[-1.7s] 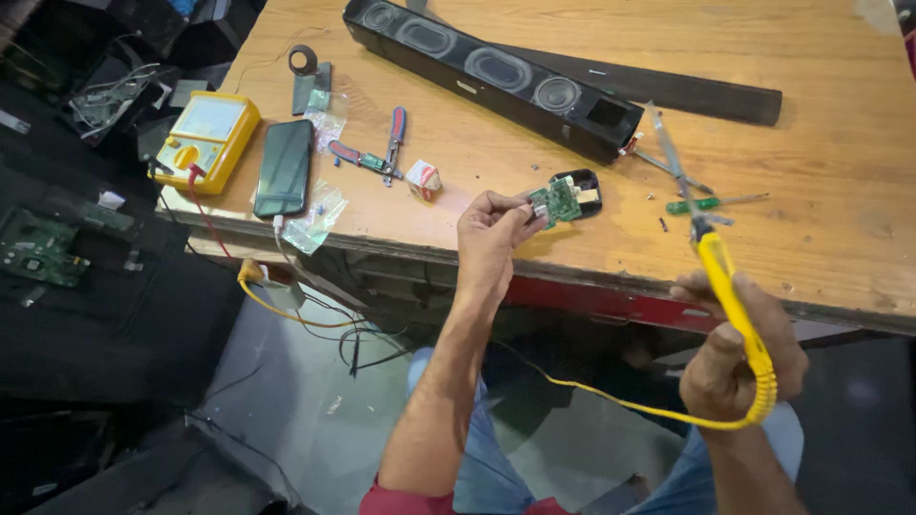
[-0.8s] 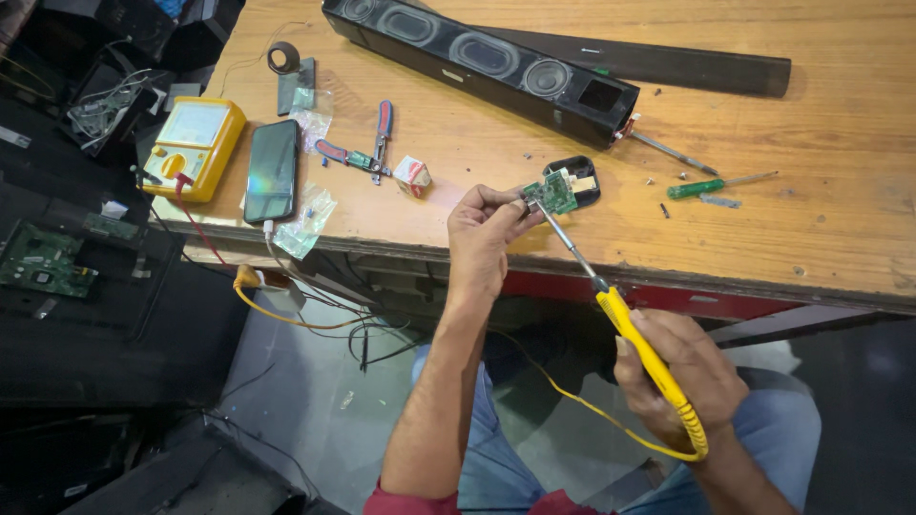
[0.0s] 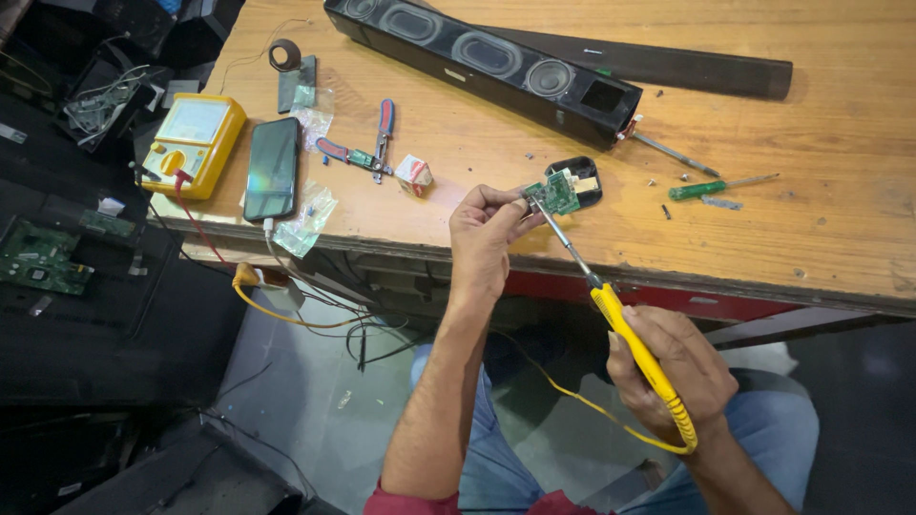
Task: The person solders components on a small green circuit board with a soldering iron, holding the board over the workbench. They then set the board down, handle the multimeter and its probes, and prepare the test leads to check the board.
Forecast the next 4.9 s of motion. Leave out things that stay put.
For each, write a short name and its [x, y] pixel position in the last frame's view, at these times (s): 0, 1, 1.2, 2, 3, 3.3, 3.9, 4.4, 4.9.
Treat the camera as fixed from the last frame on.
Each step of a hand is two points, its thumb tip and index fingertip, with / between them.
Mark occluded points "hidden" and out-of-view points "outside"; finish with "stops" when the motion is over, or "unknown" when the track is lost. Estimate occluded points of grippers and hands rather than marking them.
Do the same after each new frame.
yellow soldering iron: [605, 299] [675, 222] [610, 177] [600, 154] [607, 157] [606, 157] [602, 147] [618, 147] [664, 253]
small green circuit board: [552, 193] [551, 193] [549, 193] [554, 190] [559, 192] [556, 192] [559, 181] [563, 177] [570, 174]
left hand: [519, 199]/[515, 199] [516, 197]/[512, 198] [514, 195]/[512, 194] [516, 191]/[516, 189] [521, 198]/[522, 195] [515, 206]/[517, 203] [529, 190]/[530, 192] [532, 185]/[533, 184] [535, 171]/[534, 172]
right hand: [619, 330]/[632, 313] [646, 259]/[653, 239] [577, 221]/[580, 197] [576, 204]/[577, 176] [576, 207]/[579, 180] [577, 208]/[579, 181] [579, 202]/[577, 169] [587, 196]/[590, 166] [678, 291]/[698, 266]

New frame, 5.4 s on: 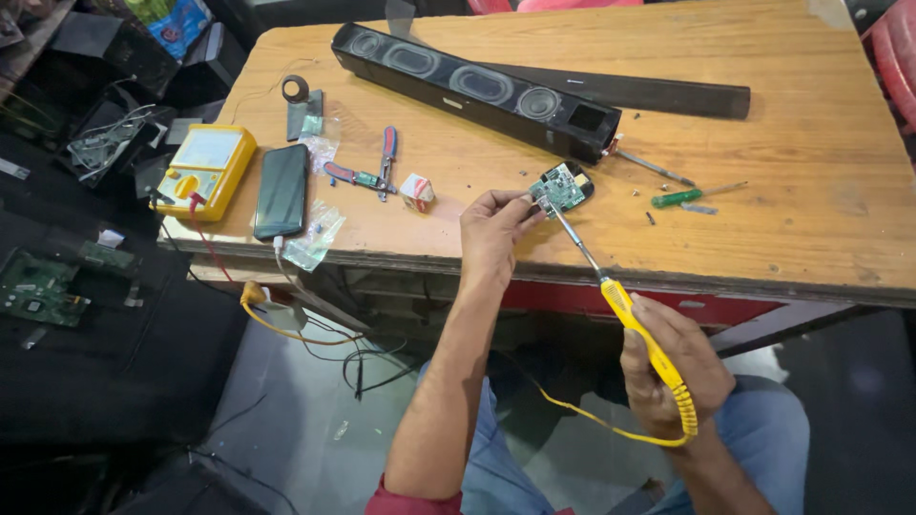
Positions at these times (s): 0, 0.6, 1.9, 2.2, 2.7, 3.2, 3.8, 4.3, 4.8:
yellow soldering iron: [615, 295] [603, 287] [586, 291] [589, 291] [588, 289] [585, 290] [595, 291] [587, 290] [582, 292]
right hand: [632, 326]/[641, 306] [619, 315]/[629, 294] [592, 325]/[598, 304] [594, 324]/[601, 302] [603, 320]/[604, 301] [592, 323]/[597, 303] [607, 324]/[612, 305] [596, 321]/[601, 302] [592, 323]/[596, 304]

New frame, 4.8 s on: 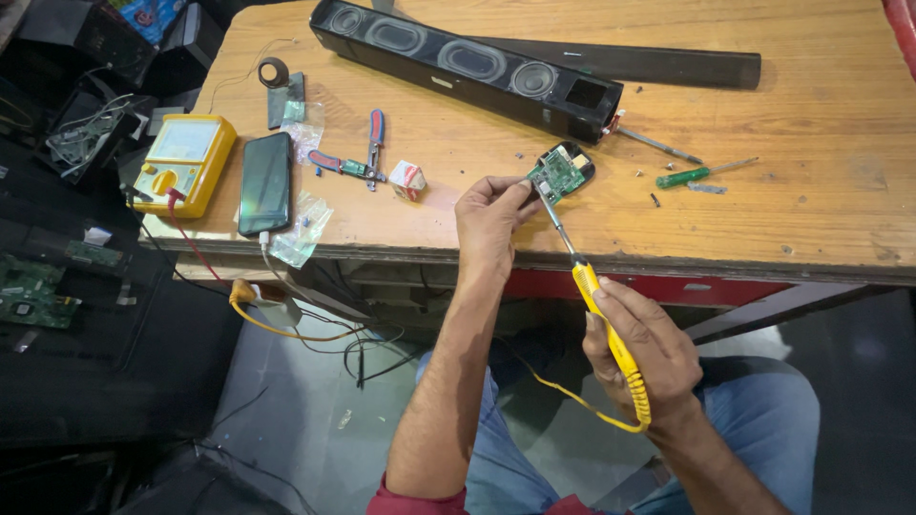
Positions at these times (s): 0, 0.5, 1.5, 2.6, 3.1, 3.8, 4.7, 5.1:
yellow soldering iron: [585, 280] [585, 280] [600, 283] [589, 281] [592, 282] [628, 288] [673, 242] [632, 156]
right hand: [596, 313]/[600, 294] [592, 316]/[599, 295] [614, 316]/[619, 296] [600, 315]/[605, 295] [603, 314]/[610, 296] [649, 322]/[653, 301] [676, 287]/[685, 266] [581, 218]/[590, 190]

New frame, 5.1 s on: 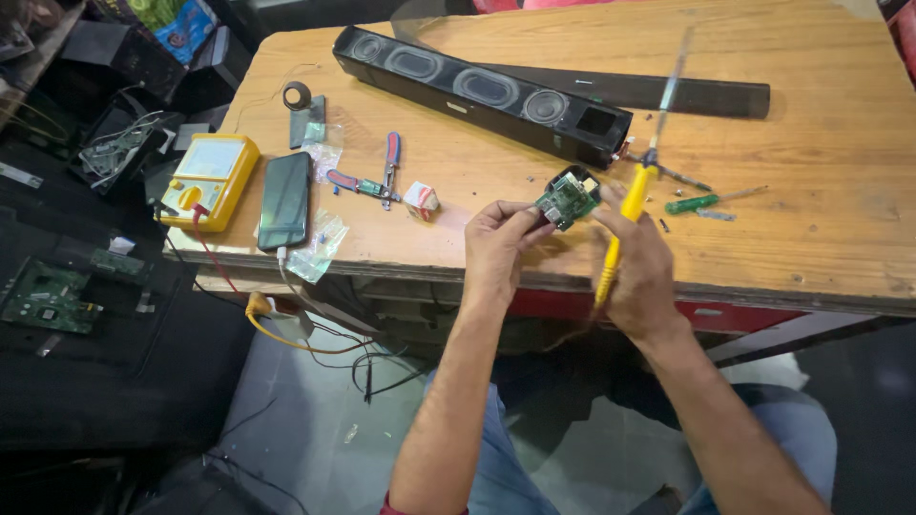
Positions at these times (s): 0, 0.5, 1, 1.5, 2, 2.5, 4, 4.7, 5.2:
yellow soldering iron: [641, 182] [615, 180] [617, 181] [615, 182] [615, 182] [616, 185] [608, 173] [613, 178] [633, 182]
left hand: [532, 209]/[533, 207] [533, 211]/[533, 211] [534, 211]/[537, 206] [533, 211]/[535, 212] [535, 211]/[537, 212] [534, 209]/[535, 211] [546, 218]/[548, 210] [550, 223]/[555, 204] [550, 224]/[556, 204]
right hand: [590, 241]/[599, 213] [565, 242]/[581, 212] [564, 241]/[585, 213] [564, 241]/[583, 214] [564, 243]/[583, 215] [563, 244]/[585, 214] [569, 239]/[589, 197] [571, 240]/[594, 201] [585, 237]/[610, 201]

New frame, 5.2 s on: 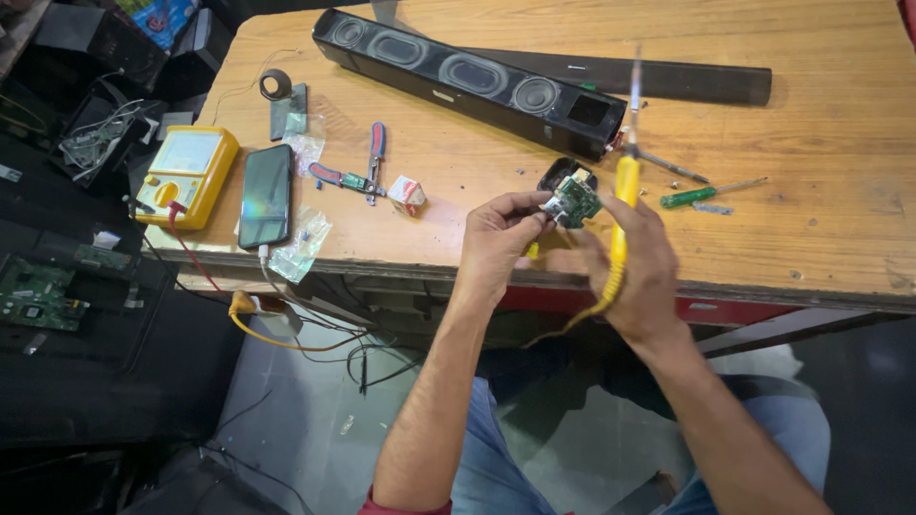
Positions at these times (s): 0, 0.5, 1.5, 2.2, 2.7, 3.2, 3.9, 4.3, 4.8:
yellow soldering iron: [627, 175] [648, 307] [637, 311] [635, 311] [651, 313] [639, 310] [637, 308] [651, 312] [686, 274]
right hand: [577, 232]/[603, 195] [668, 356]/[666, 320] [662, 353]/[655, 326] [661, 357]/[653, 328] [682, 356]/[676, 323] [668, 355]/[659, 321] [669, 353]/[658, 318] [680, 351]/[672, 320] [697, 325]/[699, 286]

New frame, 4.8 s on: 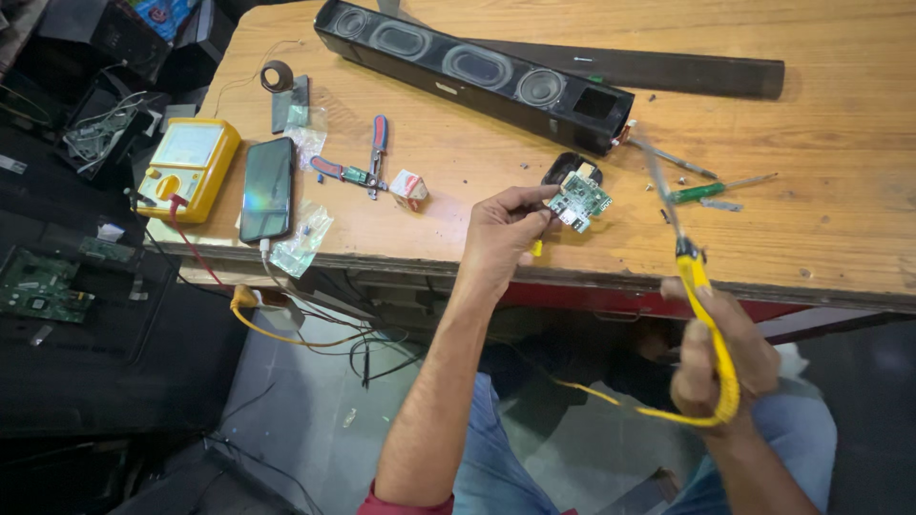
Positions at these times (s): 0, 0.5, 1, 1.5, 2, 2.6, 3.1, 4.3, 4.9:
yellow soldering iron: [693, 272] [682, 239] [685, 277] [660, 308] [655, 305] [656, 306] [654, 303] [666, 309] [695, 219]
right hand: [703, 324]/[705, 284] [690, 292]/[699, 243] [709, 322]/[711, 292] [686, 343]/[680, 320] [679, 325]/[667, 313] [678, 327]/[667, 312] [677, 325]/[668, 310] [693, 330]/[686, 318] [651, 245]/[661, 231]

